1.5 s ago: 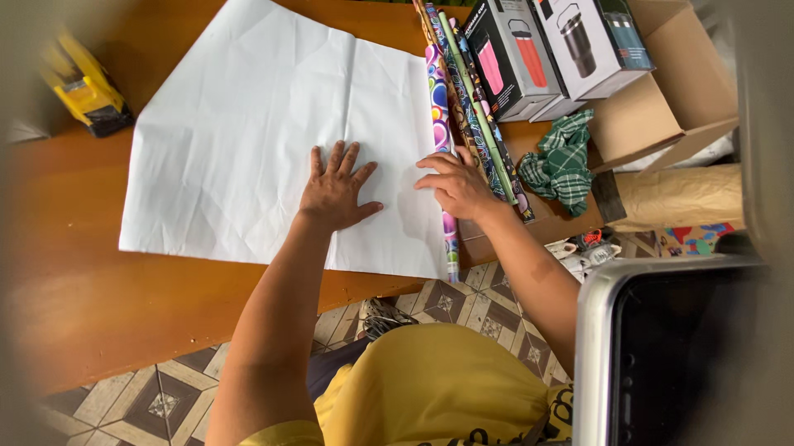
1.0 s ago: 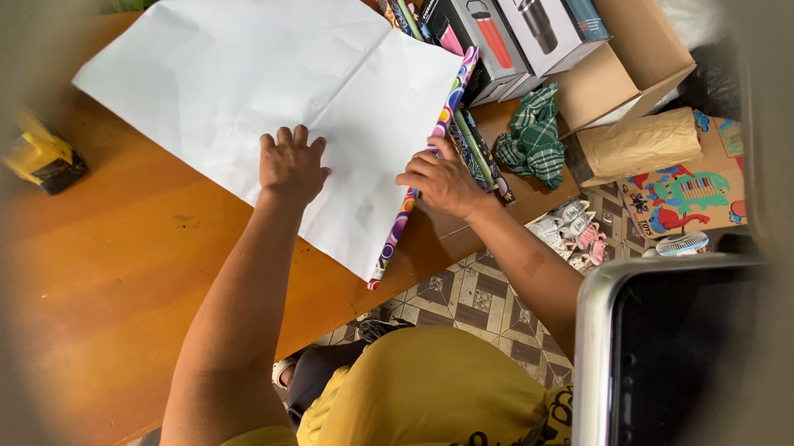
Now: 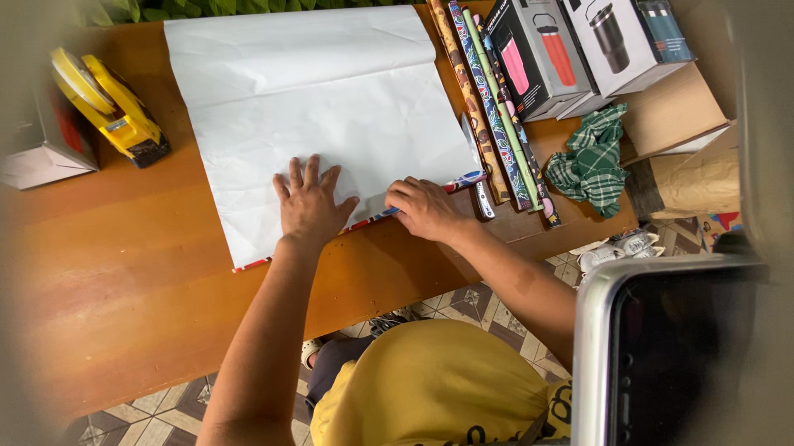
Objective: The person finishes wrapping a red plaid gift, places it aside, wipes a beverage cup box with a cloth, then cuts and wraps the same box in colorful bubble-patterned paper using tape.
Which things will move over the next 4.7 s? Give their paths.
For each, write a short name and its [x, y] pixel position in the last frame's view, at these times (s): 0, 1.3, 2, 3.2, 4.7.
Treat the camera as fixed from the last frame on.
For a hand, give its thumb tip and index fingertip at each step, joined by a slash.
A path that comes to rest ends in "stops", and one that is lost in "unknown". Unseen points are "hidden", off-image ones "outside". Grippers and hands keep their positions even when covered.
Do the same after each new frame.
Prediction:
bubble-patterned wrapping paper sheet: [323, 130] [299, 124] [295, 121] [313, 116] [313, 116]
black beverage cup box with pink cup picture: [47, 134] [47, 134] [47, 134] [53, 99] [364, 133]
left hand: [351, 202]/[332, 169] [353, 218]/[332, 174] [352, 222]/[327, 175] [163, 119]/[111, 97] [319, 186]/[338, 112]
right hand: [395, 218]/[394, 208] [337, 186]/[326, 158] [370, 180]/[358, 147] [365, 227]/[364, 181] [413, 185]/[423, 164]

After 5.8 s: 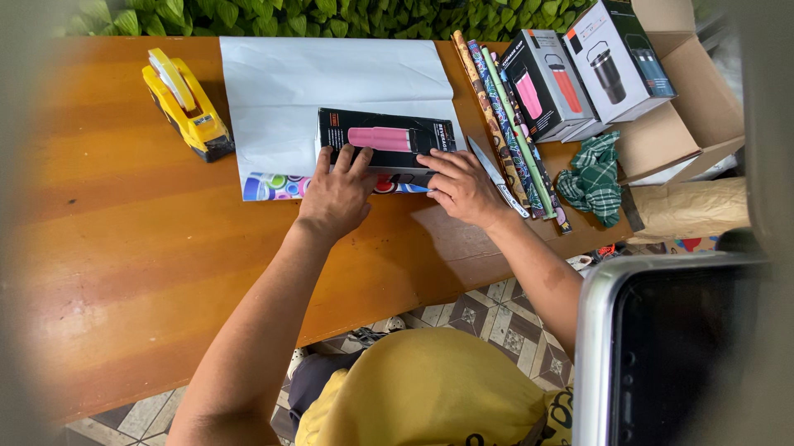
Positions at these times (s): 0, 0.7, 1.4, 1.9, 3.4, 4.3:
bubble-patterned wrapping paper sheet: [345, 121] [350, 125] [353, 124] [356, 124] [374, 116] [387, 122]
black beverage cup box with pink cup picture: [386, 141] [386, 141] [386, 141] [386, 141] [406, 147] [411, 150]
left hand: [367, 202]/[370, 175] [362, 174]/[360, 172] [364, 171]/[358, 162] [364, 157]/[355, 149] [365, 167]/[354, 156] [355, 165]/[324, 156]
right hand: [429, 193]/[436, 192] [432, 186]/[440, 182] [447, 174]/[462, 164] [448, 161]/[461, 152] [457, 158]/[470, 153] [457, 165]/[469, 157]

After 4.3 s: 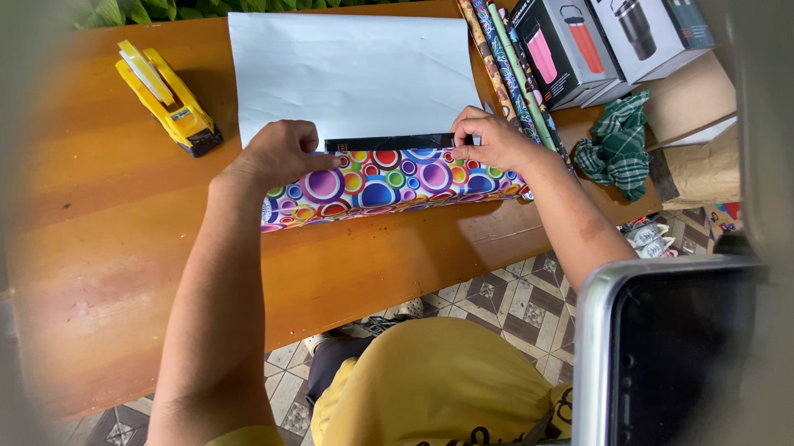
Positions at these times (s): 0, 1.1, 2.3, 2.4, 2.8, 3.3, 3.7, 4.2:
left hand: [340, 169]/[308, 160] [425, 166]/[403, 142] [420, 165]/[398, 147] [420, 166]/[398, 147] [420, 166]/[399, 145] [324, 131]/[308, 117] [440, 200]/[424, 149] [438, 204]/[422, 152]
right hand: [451, 159]/[464, 149] [454, 157]/[467, 132] [456, 163]/[452, 144] [456, 163]/[451, 144] [449, 159]/[444, 128] [434, 162]/[425, 138] [436, 166]/[426, 137] [466, 163]/[465, 147]

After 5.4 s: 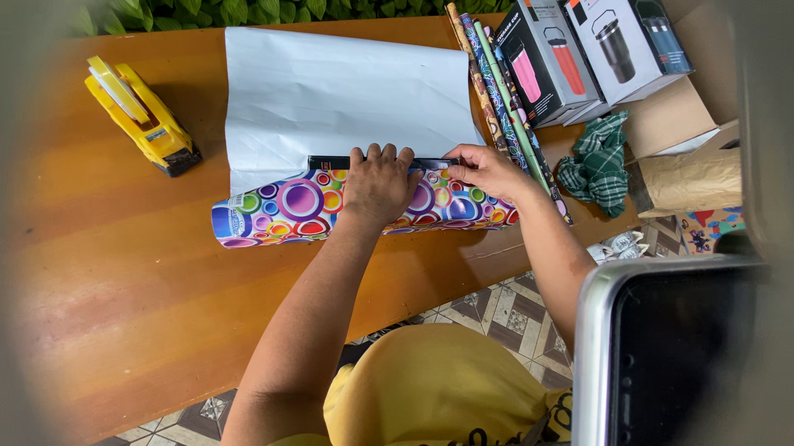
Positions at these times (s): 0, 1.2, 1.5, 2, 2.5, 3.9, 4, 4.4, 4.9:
bubble-patterned wrapping paper sheet: [354, 141] [355, 137] [356, 137] [355, 138] [360, 138] [380, 146] stops
black beverage cup box with pink cup picture: [382, 170] [387, 165] [388, 162] [390, 164] [406, 161] stops
yellow tape dispenser: [141, 118] [141, 118] [141, 118] [141, 118] [141, 118] [178, 260] [172, 276] [180, 279] [181, 270]
left hand: [418, 173]/[399, 163] [401, 155]/[384, 165] [405, 151]/[383, 171] [357, 131]/[341, 113] [184, 147]/[121, 124] [251, 266]/[226, 254] [252, 276]/[231, 264] [274, 280]/[255, 266] [274, 279]/[259, 266]
right hand: [448, 171]/[441, 165] [408, 154]/[423, 159] [407, 152]/[420, 158] [410, 150]/[424, 157] [423, 150]/[431, 148] [300, 267]/[293, 252] [287, 264]/[282, 242] [268, 244]/[270, 251] [271, 237]/[275, 245]

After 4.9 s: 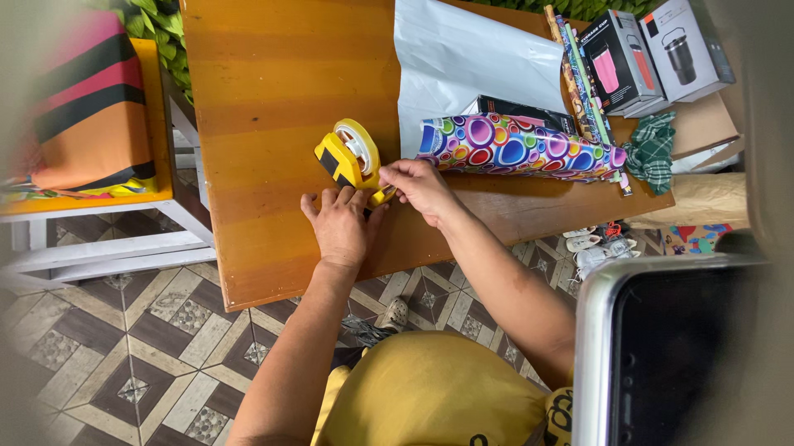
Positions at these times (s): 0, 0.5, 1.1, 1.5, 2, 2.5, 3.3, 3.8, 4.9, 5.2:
bubble-patterned wrapping paper sheet: [490, 99] [490, 99] [490, 99] [490, 99] [490, 99] [490, 99] [498, 113] [465, 117] stops
black beverage cup box with pink cup picture: [524, 116] [524, 116] [524, 116] [524, 116] [524, 116] [524, 116] [538, 132] [496, 146] stops
yellow tape dispenser: [354, 164] [360, 160] [384, 145] [433, 154] stops
small piece of clear tape: hidden [392, 199] [392, 189] [479, 195] [549, 192] [576, 181] [619, 165] [577, 163] [551, 162] [546, 161]
left hand: [380, 208]/[366, 195] [380, 203]/[366, 190] [389, 196]/[377, 180] [445, 214]/[428, 202] [548, 194]/[539, 193] [572, 184]/[565, 182] [576, 175]/[575, 161] [531, 174]/[524, 140] [531, 163]/[518, 147] [533, 163]/[519, 147]
right hand: [383, 171]/[381, 179] [397, 198]/[394, 202] [393, 188]/[394, 199] [482, 200]/[467, 203] [557, 192]/[542, 185] [601, 179]/[565, 177] [635, 161]/[632, 162] [583, 170]/[582, 168] [549, 167]/[567, 127] [545, 165]/[561, 128]

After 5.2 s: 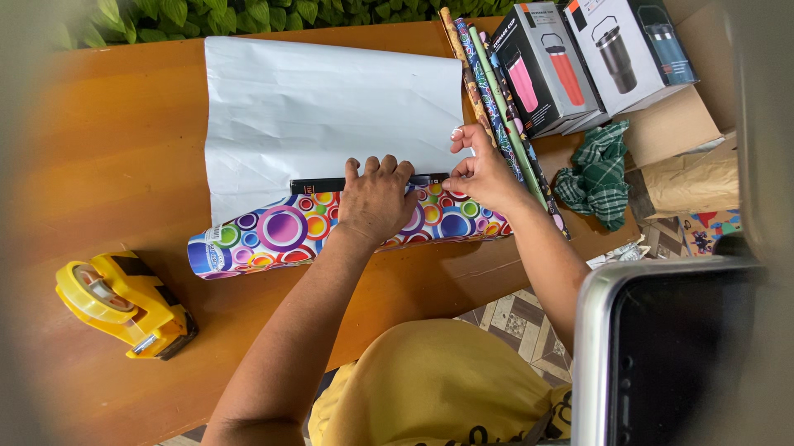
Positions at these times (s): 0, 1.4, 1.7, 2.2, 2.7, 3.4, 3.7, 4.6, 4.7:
left hand: [417, 196]/[401, 178] [421, 204]/[424, 200] stops
right hand: [446, 187]/[453, 141] [461, 177]/[459, 172] [445, 185]/[446, 184] [439, 181]/[440, 174] [437, 191]/[443, 161] [441, 196]/[440, 182] [444, 190]/[451, 164] [442, 178]/[442, 160] [436, 182]/[436, 167]

